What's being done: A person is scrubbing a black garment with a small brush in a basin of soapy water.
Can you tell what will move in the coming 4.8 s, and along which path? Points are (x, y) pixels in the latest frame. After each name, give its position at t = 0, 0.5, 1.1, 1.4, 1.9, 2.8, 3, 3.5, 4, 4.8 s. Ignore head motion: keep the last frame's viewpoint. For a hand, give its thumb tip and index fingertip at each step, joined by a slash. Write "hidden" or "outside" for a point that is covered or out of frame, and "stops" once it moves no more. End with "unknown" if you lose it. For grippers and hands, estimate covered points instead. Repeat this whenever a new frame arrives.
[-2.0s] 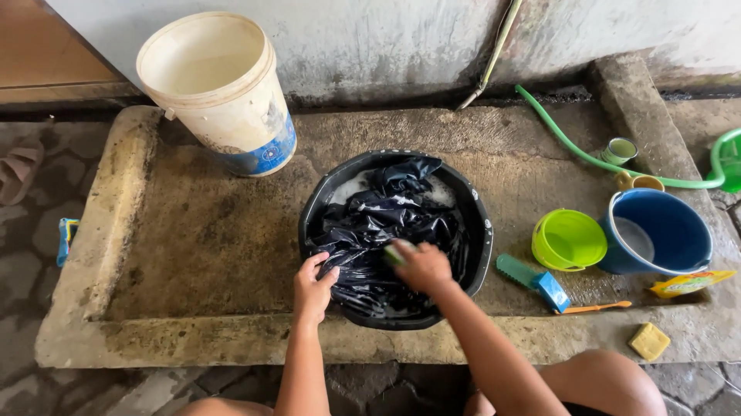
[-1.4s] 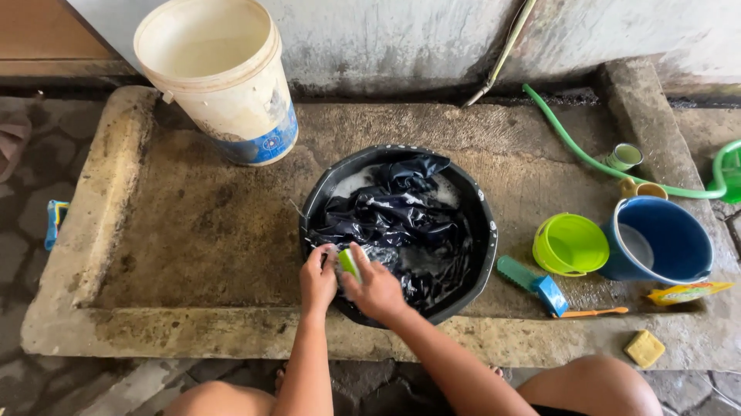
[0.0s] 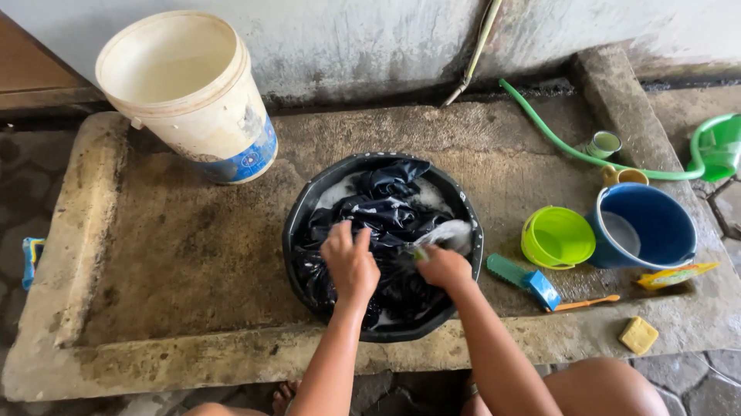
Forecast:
black garment: (376, 240) (369, 249) (353, 250) (365, 242) (362, 244) (346, 257) (349, 256) (362, 258) (350, 251) (353, 256)
small green scrub brush: (421, 254) (405, 235) (406, 239) (320, 261) (411, 230) (374, 248) (393, 242) (428, 228) (331, 254) (405, 246)
left hand: (368, 257)/(368, 233) (333, 246)/(331, 247) (287, 266)/(294, 260) (286, 271)/(296, 266) (357, 282)/(362, 249) (353, 333)/(336, 332) (358, 334)/(341, 331) (345, 279)/(330, 265) (285, 251)/(280, 253) (290, 268)/(297, 258)
right hand: (418, 261)/(425, 248) (400, 250)/(405, 224) (395, 250)/(402, 227) (315, 282)/(314, 248) (406, 233)/(422, 223) (371, 263)/(374, 238) (385, 251)/(398, 234) (423, 238)/(436, 221) (332, 276)/(332, 242) (399, 256)/(410, 236)

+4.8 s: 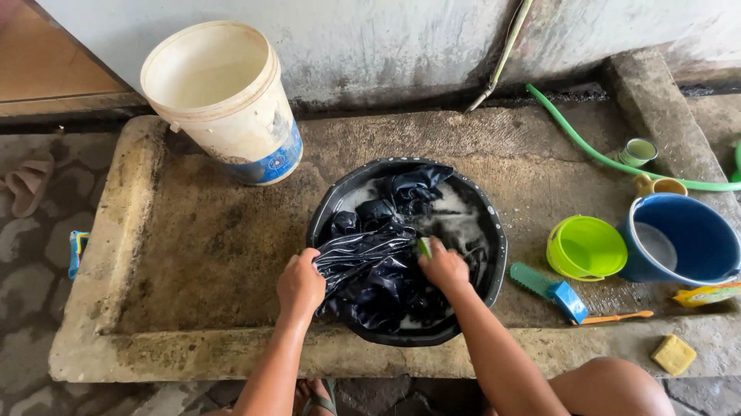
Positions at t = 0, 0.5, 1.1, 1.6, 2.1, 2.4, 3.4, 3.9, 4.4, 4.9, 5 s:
black garment: (373, 257) (372, 256) (373, 258) (364, 253) (369, 233) (375, 236) (370, 233) stops
small green scrub brush: (425, 247) (423, 241) (405, 241) (439, 287) stops
left hand: (312, 266)/(319, 257) (320, 279)/(324, 256) (334, 262)/(327, 252) (305, 228)/(290, 222) (447, 292)/(421, 244) (384, 233)/(386, 250) (376, 240)/(427, 276) (387, 245)/(396, 256) (391, 231)/(390, 245) (396, 235)/(407, 241) (406, 222)/(414, 222)
right hand: (419, 257)/(430, 238) (427, 258)/(425, 237) (399, 255)/(406, 232) (420, 301)/(437, 278) (411, 205)/(419, 189) (410, 255)/(423, 222) (367, 302)/(375, 293) (399, 272)/(404, 277) (382, 267)/(392, 269) (403, 244)/(411, 251) (402, 232)/(413, 219)

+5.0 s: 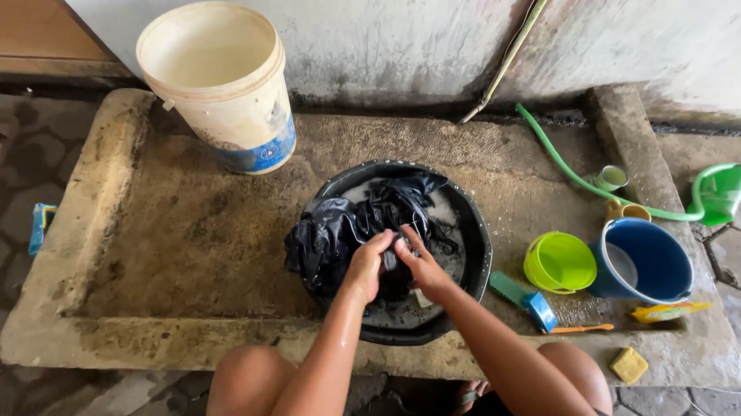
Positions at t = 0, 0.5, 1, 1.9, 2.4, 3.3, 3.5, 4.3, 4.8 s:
black garment: (362, 231) (383, 236) (397, 231) (383, 248) (380, 238) (385, 237) (386, 239) (390, 243) (393, 239)
left hand: (399, 227)/(406, 228) (376, 281)/(353, 223) (376, 287)/(363, 235) (369, 283)/(364, 280) (375, 262)/(380, 272) (383, 253)/(387, 263) (379, 254)/(408, 268) (419, 274)/(410, 256) (357, 268)/(336, 260)
right hand: (394, 237)/(404, 225) (421, 217)/(427, 215) (460, 206)/(460, 188) (400, 280)/(418, 279) (411, 235)/(411, 234) (386, 266)/(406, 265) (387, 294)/(405, 264) (418, 244)/(421, 243) (461, 212)/(467, 216)

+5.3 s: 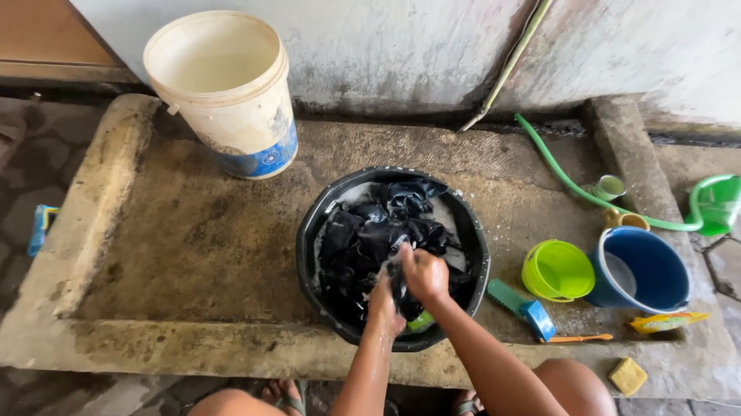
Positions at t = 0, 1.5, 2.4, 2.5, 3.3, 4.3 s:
black garment: (380, 245) (384, 245) (380, 249) (380, 249) (379, 250) (396, 252)
left hand: (394, 260)/(404, 261) (359, 249)/(360, 255) (329, 252)/(347, 239) (349, 255)/(357, 244) (375, 280)/(352, 252) (366, 271)/(357, 258)
right hand: (401, 245)/(410, 263) (424, 260)/(438, 247) (431, 289)/(406, 262) (401, 279)/(395, 268) (400, 284)/(396, 266) (455, 220)/(461, 218)

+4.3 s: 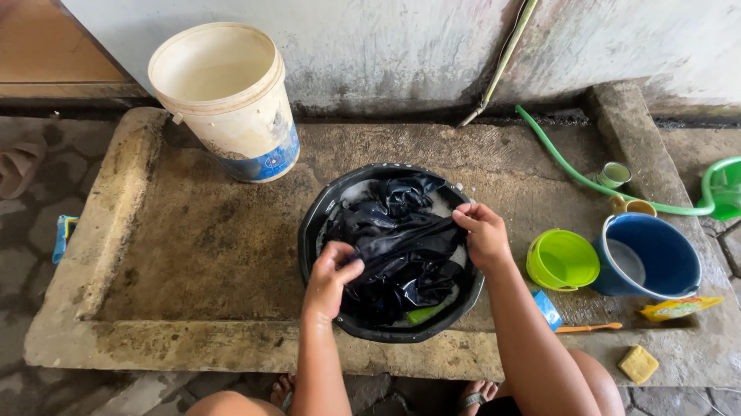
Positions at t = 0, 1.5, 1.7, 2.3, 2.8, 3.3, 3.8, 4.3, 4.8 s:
black garment: (394, 245) (375, 238) (377, 238) (376, 242) (380, 250) (385, 242) (389, 250) (401, 289) (401, 279)
left hand: (365, 264)/(356, 252) (417, 284)/(398, 259) (413, 275)/(400, 263) (392, 261)/(391, 264) (347, 259)/(344, 252) (385, 261)/(381, 266) (392, 289)/(373, 231) (389, 297)/(383, 277) (379, 277)/(371, 267)
right hand: (451, 212)/(457, 209) (404, 263)/(404, 260) (405, 265)/(404, 262) (408, 265)/(410, 260) (412, 244)/(427, 230) (384, 263)/(400, 272) (390, 282)/(400, 231) (386, 251)/(405, 247) (414, 217)/(426, 230)

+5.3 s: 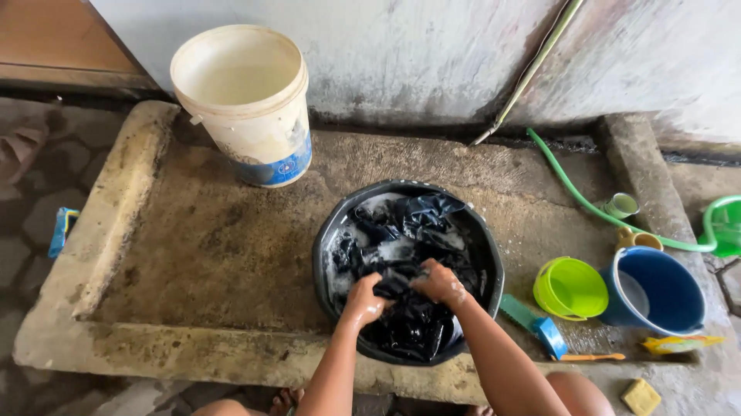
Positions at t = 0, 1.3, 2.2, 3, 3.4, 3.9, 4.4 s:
black garment: (405, 280) (418, 259) (409, 262) (406, 256) (407, 253) (402, 258) (411, 255)
left hand: (394, 302)/(389, 283) (410, 268)/(391, 230) (417, 256)/(408, 250) (405, 261)/(415, 266) (399, 236)/(407, 241) (412, 257)/(421, 261) (402, 245)/(398, 246)
right hand: (411, 286)/(423, 269) (465, 227)/(477, 231) (416, 283)/(431, 246) (411, 240)/(426, 259) (415, 249)/(427, 246) (411, 245)/(419, 263) (443, 225)/(447, 233)

